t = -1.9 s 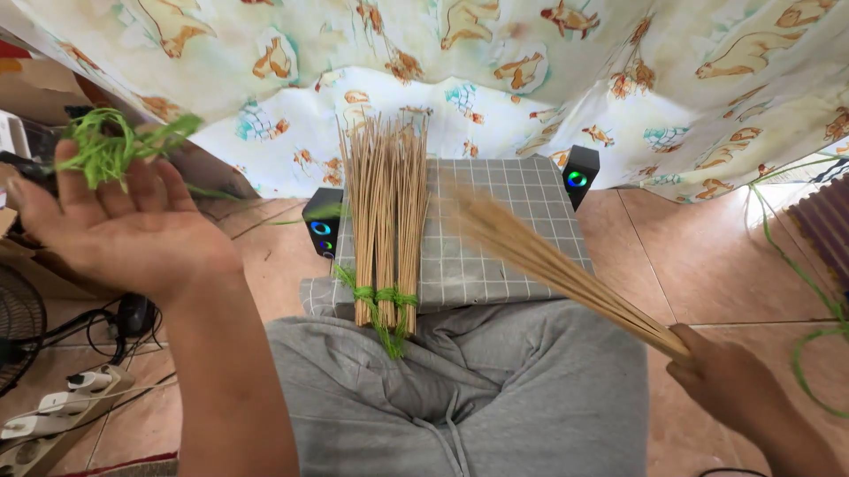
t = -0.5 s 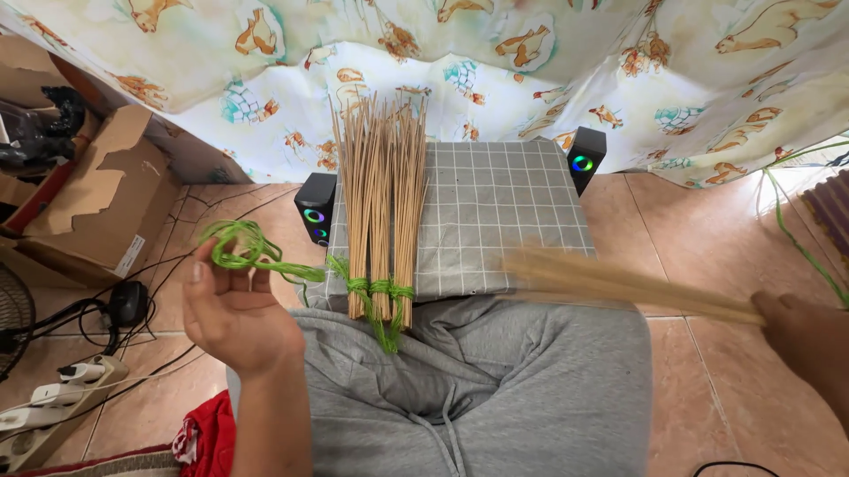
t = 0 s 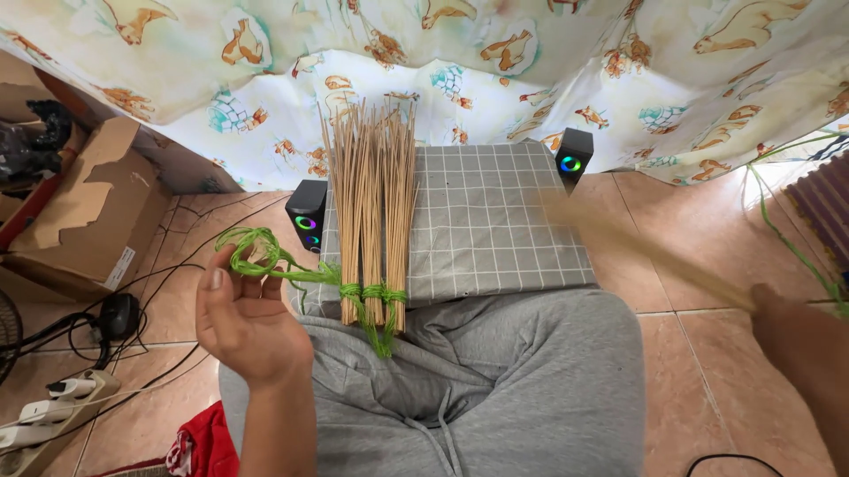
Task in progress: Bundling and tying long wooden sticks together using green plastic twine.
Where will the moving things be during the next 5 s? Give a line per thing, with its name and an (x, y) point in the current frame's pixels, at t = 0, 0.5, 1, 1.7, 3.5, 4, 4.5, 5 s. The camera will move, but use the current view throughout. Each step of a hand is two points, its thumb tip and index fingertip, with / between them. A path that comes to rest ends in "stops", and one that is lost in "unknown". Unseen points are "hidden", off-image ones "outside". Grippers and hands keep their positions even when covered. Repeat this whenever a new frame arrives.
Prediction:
bundle of wooden sticks: (647, 252) (673, 229) (631, 225) (412, 98) (497, 112) (443, 99) (392, 108) (390, 100)
green plastic twine: (263, 256) (273, 262) (311, 280) (531, 256) (582, 236) (526, 280) (567, 291) (566, 295)
left hand: (220, 277)/(227, 253) (236, 282)/(242, 259) (271, 289)/(269, 258) (506, 202)/(505, 188) (463, 235)/(463, 235) (467, 197)/(467, 204) (469, 187)/(472, 191) (478, 198)/(487, 194)
right hand: (754, 304)/(751, 298) (737, 324)/(745, 323) (707, 318)/(711, 318) (467, 287)/(488, 245) (738, 225)/(743, 180) (540, 229)/(537, 207) (460, 279)/(459, 240) (452, 298)/(457, 305)

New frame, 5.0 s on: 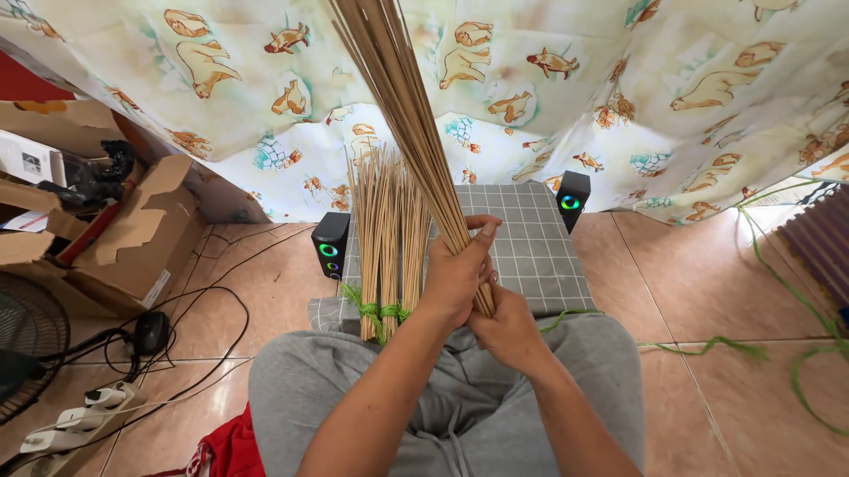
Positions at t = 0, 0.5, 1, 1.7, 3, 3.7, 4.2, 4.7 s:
bundle of wooden sticks: (418, 146) (435, 166) (416, 206) (327, 229) (368, 332) (360, 361) (402, 346) (322, 325)
green plastic twine: (570, 315) (548, 325) (526, 308) (513, 327) (550, 286) (546, 325) (519, 291) (538, 345)
left hand: (492, 227)/(499, 224) (483, 247)/(485, 254) (485, 265)/(493, 271) (434, 271)/(448, 260) (498, 341)/(479, 323) (507, 412)/(496, 340) (500, 343)/(501, 338) (489, 356)/(487, 361)
right hand: (467, 318)/(472, 324) (529, 299)/(507, 287) (523, 318)/(514, 276) (506, 322)/(501, 304) (634, 291)/(516, 273) (552, 314)/(545, 294) (550, 342)/(548, 283) (549, 305)/(546, 305)

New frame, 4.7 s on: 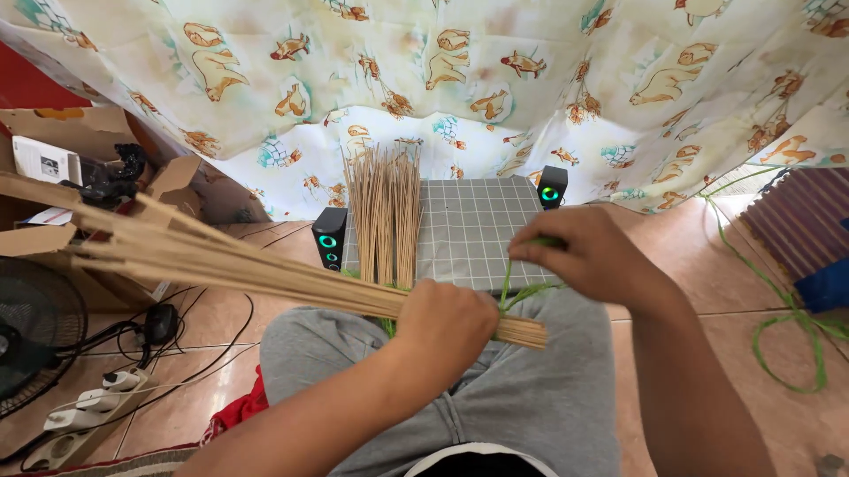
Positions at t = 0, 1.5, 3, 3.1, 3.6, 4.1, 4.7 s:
bundle of wooden sticks: (325, 289) (310, 345) (317, 323) (327, 333) (302, 331) (320, 340) (356, 378)
green plastic twine: (508, 294) (465, 322) (502, 343) (504, 335) (471, 333) (477, 340) (508, 371)
left hand: (470, 313)/(468, 318) (440, 324)/(438, 323) (464, 338)/(463, 330) (463, 333)/(467, 327) (441, 326)/(442, 319) (446, 336)/(455, 323) (469, 369)/(476, 369)
right hand: (516, 260)/(514, 261) (470, 364)/(460, 361) (515, 253)/(535, 281) (499, 274)/(507, 293) (522, 320)/(513, 321) (507, 390)/(514, 397) (529, 352)/(534, 359)

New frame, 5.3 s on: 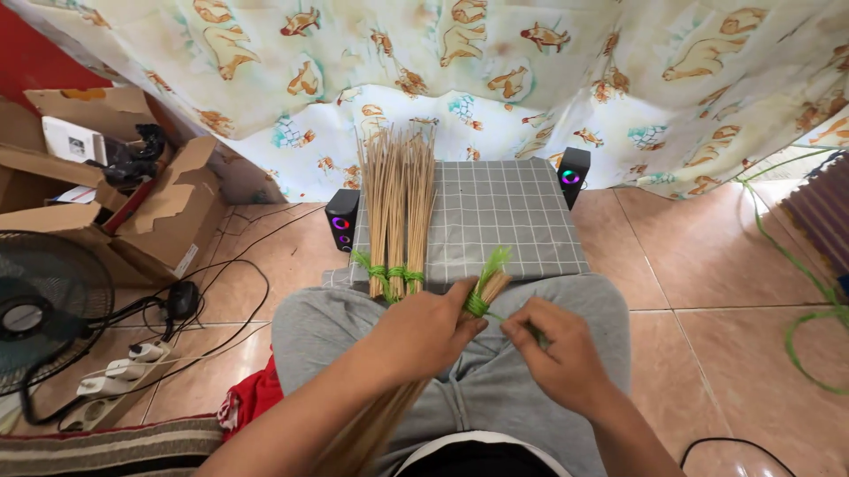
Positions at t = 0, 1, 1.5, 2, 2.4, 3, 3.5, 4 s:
bundle of wooden sticks: (405, 387) (441, 327) (440, 333) (438, 318) (439, 323) (439, 321) (433, 314) (439, 309)
green plastic twine: (478, 303) (470, 253) (465, 244) (463, 237) (462, 251) (462, 260) (459, 262) (476, 238)
left hand: (481, 318)/(471, 274) (458, 235)/(461, 249) (464, 236)/(470, 238) (455, 227)/(470, 214) (459, 210)/(473, 201) (462, 233)/(460, 242) (463, 232)/(464, 247) (473, 248)/(479, 247)
right hand: (507, 322)/(507, 336) (501, 236)/(482, 248) (477, 248)/(468, 240) (475, 252)/(464, 246) (476, 251)/(464, 245) (473, 253)/(462, 248) (469, 254)/(458, 249) (487, 226)/(483, 224)

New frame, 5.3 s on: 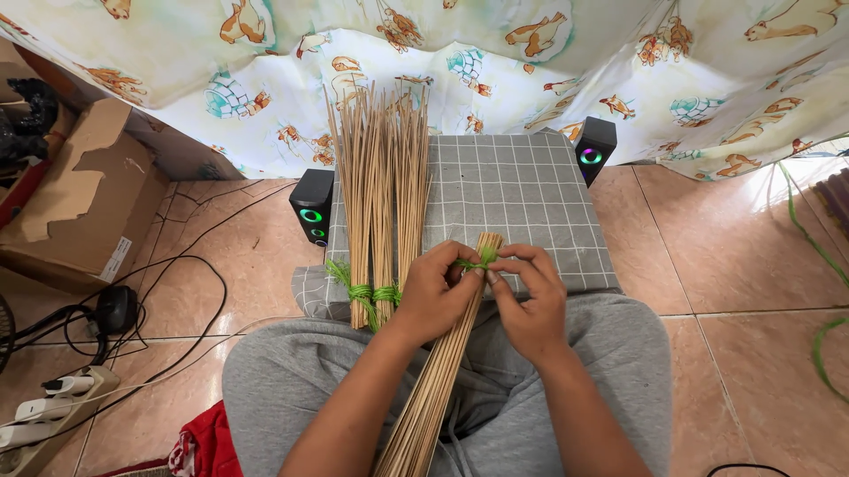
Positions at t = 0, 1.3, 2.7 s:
bundle of wooden sticks: (440, 368) (440, 365) (445, 212)
green plastic twine: (480, 264) (472, 268) (462, 330)
left hand: (476, 270)/(478, 266) (440, 243)/(442, 229) (473, 274)/(433, 243)
right hand: (492, 271)/(491, 265) (509, 269)/(505, 287) (456, 345)/(477, 258)

